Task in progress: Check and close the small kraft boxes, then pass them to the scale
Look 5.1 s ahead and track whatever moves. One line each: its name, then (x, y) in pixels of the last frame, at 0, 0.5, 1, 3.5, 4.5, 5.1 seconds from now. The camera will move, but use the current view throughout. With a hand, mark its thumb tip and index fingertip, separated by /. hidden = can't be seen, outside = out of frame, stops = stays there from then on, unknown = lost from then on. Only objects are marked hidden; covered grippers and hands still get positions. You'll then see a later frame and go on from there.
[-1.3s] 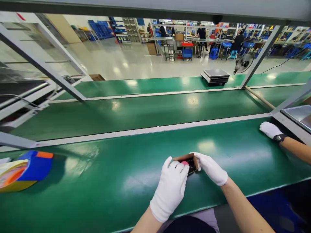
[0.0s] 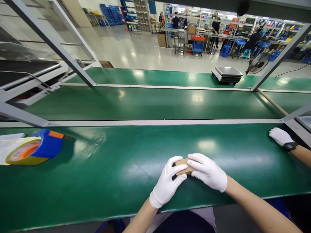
small kraft box: (184, 167) (185, 169) (184, 168) hidden (169, 147) (169, 147)
small kraft box: hidden hidden hidden hidden (226, 155) (201, 168)
left hand: (183, 174)/(185, 166) (184, 179)/(188, 169) (187, 177)/(192, 173) unknown

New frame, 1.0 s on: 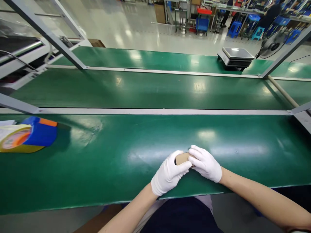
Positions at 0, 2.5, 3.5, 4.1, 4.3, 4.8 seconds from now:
small kraft box: (183, 160) hidden (168, 138) stops
small kraft box: hidden hidden (228, 148) (201, 161) (200, 163) (198, 160)

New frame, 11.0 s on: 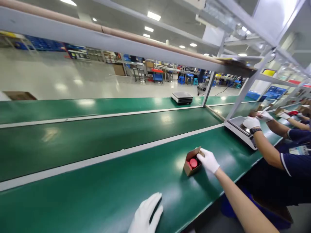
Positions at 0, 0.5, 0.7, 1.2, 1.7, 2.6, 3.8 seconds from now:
small kraft box: (193, 163) (160, 193) (160, 197) (157, 200) (156, 200) (141, 184) (129, 181)
small kraft box: hidden hidden hidden hidden hidden (221, 134) (165, 183)
left hand: (160, 208)/(161, 194) (154, 191)/(151, 177) (145, 207)/(155, 195) (158, 213)/(156, 192) (157, 214)/(158, 198) (139, 191)/(137, 178) (161, 185)/(155, 178)
right hand: (198, 155)/(195, 153) (164, 186)/(161, 179) (173, 190)/(161, 189) (167, 204)/(157, 192) (166, 199)/(158, 195) (179, 194)/(176, 176) (170, 179)/(165, 177)

